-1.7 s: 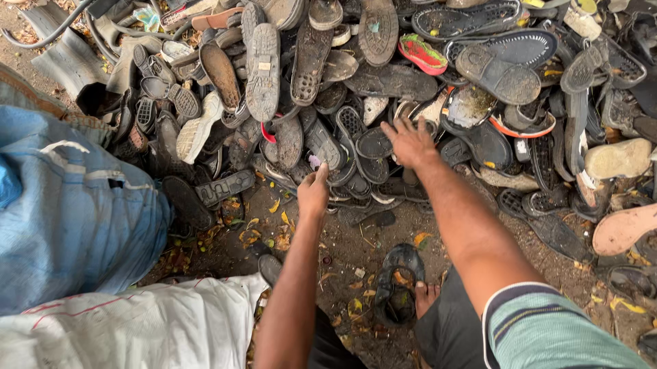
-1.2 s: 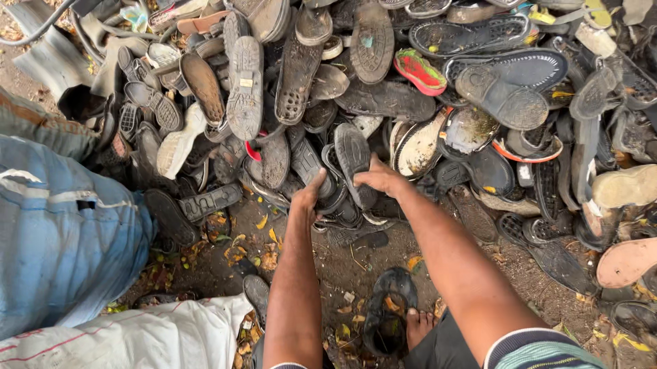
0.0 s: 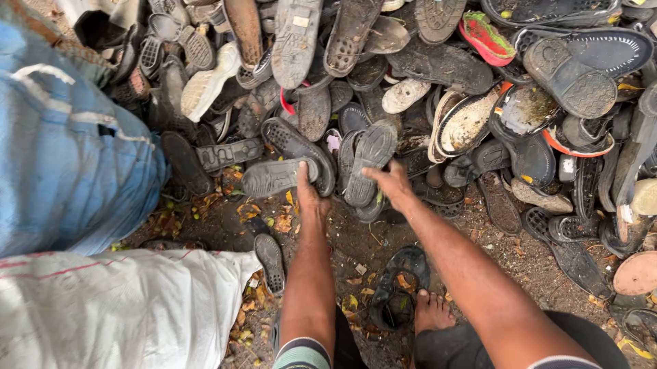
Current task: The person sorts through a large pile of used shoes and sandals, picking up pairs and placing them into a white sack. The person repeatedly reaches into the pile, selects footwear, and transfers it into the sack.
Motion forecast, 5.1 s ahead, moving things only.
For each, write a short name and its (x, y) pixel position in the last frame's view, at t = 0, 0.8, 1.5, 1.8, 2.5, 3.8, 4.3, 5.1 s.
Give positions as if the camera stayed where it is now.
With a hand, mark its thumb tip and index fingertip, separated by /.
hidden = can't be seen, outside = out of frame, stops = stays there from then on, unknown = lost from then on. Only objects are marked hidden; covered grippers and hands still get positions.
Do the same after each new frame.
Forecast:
white woven sack: (123, 307) (123, 307) (123, 307) (123, 307) (123, 307) (113, 338) (30, 361) outside
ribbed gray sole and black waffle soles bunch: (291, 169) (270, 190) hidden hidden hidden hidden outside outside
stack of dark gray soles: (368, 166) (367, 208) hidden hidden hidden hidden hidden hidden
left hand: (300, 162)/(312, 155) (316, 203)/(303, 203) unknown
right hand: (362, 173)/(374, 161) (362, 221)/(361, 210) unknown

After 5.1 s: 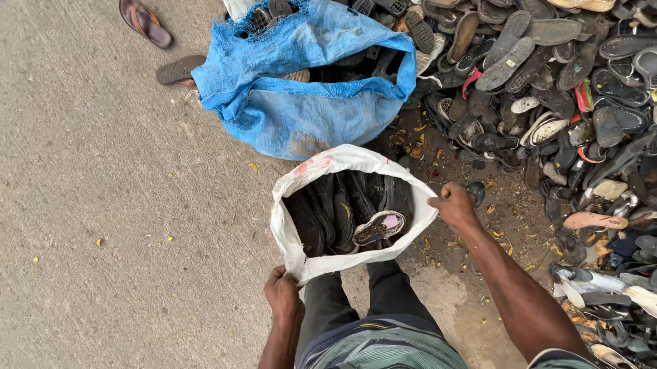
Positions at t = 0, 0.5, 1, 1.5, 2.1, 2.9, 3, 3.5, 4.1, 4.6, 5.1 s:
white woven sack: (351, 212) (346, 200) (371, 199) (342, 193) (341, 194) (369, 192) (372, 198) (343, 212) (281, 182) stops
ribbed gray sole and black waffle soles bunch: (313, 218) (313, 218) (313, 218) (313, 218) (322, 195) (344, 185) (346, 187) (316, 213) hidden hidden hidden
bundle of mixed brown and black soles: hidden hidden hidden hidden hidden hidden hidden hidden (639, 74) (639, 74) (627, 58)
left hand: (294, 276)/(294, 266) (321, 211)/(307, 196) (331, 129)/(327, 122) (330, 248)/(327, 244) (313, 244)/(287, 248) (328, 245)/(326, 244) (322, 242)/(319, 234) (294, 261)/(280, 262) (454, 228)/(437, 211) (628, 119)/(612, 111) outside/(616, 30)
right hand: (425, 202)/(438, 198) (421, 191)/(430, 185) (461, 187)/(461, 176) (388, 243)/(369, 211) (350, 240)/(334, 207) (319, 239)/(308, 219) (320, 246)/(310, 224) (391, 275)/(399, 278) (547, 274)/(547, 269) (648, 174)/(642, 172) outside

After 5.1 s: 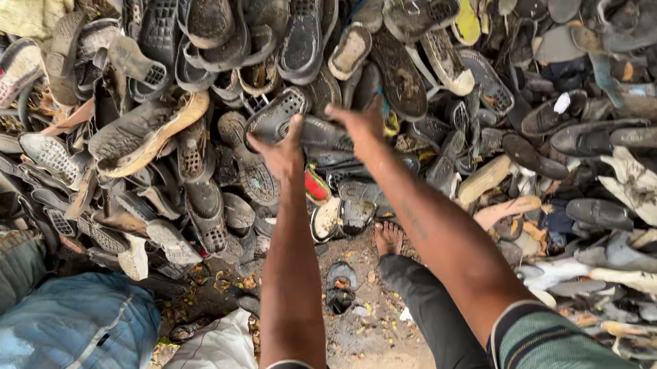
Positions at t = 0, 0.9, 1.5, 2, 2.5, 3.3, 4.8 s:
bundle of mixed brown and black soles: (308, 128) (325, 171) (311, 172) (308, 177) (327, 206) outside outside
left hand: (300, 117)/(247, 137) (320, 170)/(260, 183) (293, 168)/(249, 176) (287, 176)/(268, 173) (307, 220)/(296, 211) outside outside
right hand: (326, 107)/(369, 102) (344, 163)/(390, 135) (349, 151)/(379, 128) (354, 157)/(357, 152) (377, 185)/(374, 186) outside outside

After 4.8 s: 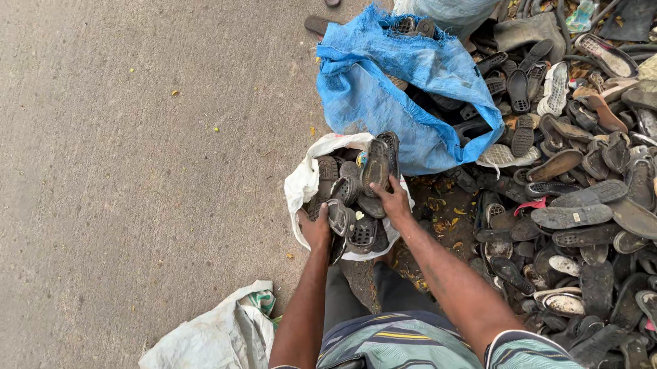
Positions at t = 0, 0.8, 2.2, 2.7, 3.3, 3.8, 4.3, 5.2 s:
white woven sack: (344, 197) (344, 197) (341, 198) (349, 186) (361, 203) (367, 194) (365, 191) (347, 220)
bundle of mixed brown and black soles: (354, 195) (337, 188) (361, 186) (370, 177) (354, 211) (347, 209) (353, 197) (347, 184)
left hand: (325, 204)/(298, 204) (348, 260)/(347, 217) (374, 195)/(369, 179) (390, 205)/(378, 174) (380, 250)/(387, 219) (367, 281)/(377, 237) (352, 205)/(360, 179) (372, 142)/(392, 106)
right hand: (373, 186)/(377, 178) (369, 193)/(378, 179) (395, 190)/(404, 195) (398, 217)/(400, 228) (377, 279)/(397, 280) (374, 299)/(375, 296) (346, 250)/(359, 232) (360, 216)/(376, 204)

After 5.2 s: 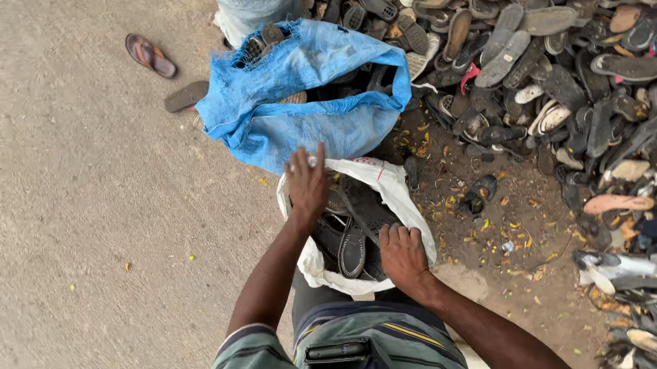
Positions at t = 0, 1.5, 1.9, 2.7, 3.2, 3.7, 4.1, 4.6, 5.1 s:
white woven sack: (354, 225) (352, 218) (355, 231) (356, 228) (359, 211) (366, 205) (417, 202) (306, 199) (306, 199)
bundle of mixed brown and black soles: (354, 231) (350, 220) (348, 230) (355, 229) (327, 202) (317, 215) (336, 211) hidden hidden
dark treaded soles bunch: hidden hidden hidden hidden hidden (600, 123) (600, 123) (600, 123) (592, 104)
left hand: (332, 181)/(320, 145) (320, 237)/(303, 244) (288, 248)/(293, 256) (287, 249)/(283, 260) (399, 223)/(393, 202) (394, 223)/(392, 198) (407, 246)/(415, 220) (492, 180)/(478, 170) (547, 91)/(523, 95)
right hand: (388, 243)/(388, 223) (341, 250)/(359, 240) (316, 258)/(325, 240) (365, 297)/(372, 272) (379, 310)/(387, 310) (385, 310)/(390, 306) (437, 288)/(433, 281) (619, 201)/(603, 204) (600, 102)/(570, 111)

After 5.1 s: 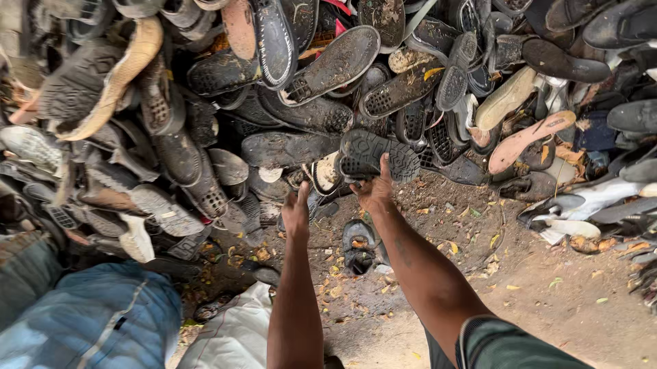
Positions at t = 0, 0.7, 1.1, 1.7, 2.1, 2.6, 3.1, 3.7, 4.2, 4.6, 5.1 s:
white woven sack: (234, 333) (234, 333) (234, 333) (234, 333) (234, 333) (234, 333) (234, 333) outside outside outside outside
muddy black sole and white soles bunch: (298, 156) (312, 181) (299, 283) outside outside outside outside outside outside outside outside
dark treaded soles bunch: (377, 157) (387, 194) (387, 299) outside outside outside outside hidden hidden hidden hidden
left hand: (304, 184)/(290, 192) (340, 189)/(325, 195) (331, 300)/(306, 306) outside outside outside outside outside outside outside outside
right hand: (384, 152)/(367, 163) (395, 200)/(386, 201) (405, 297)/(395, 291) outside outside outside outside outside outside outside outside

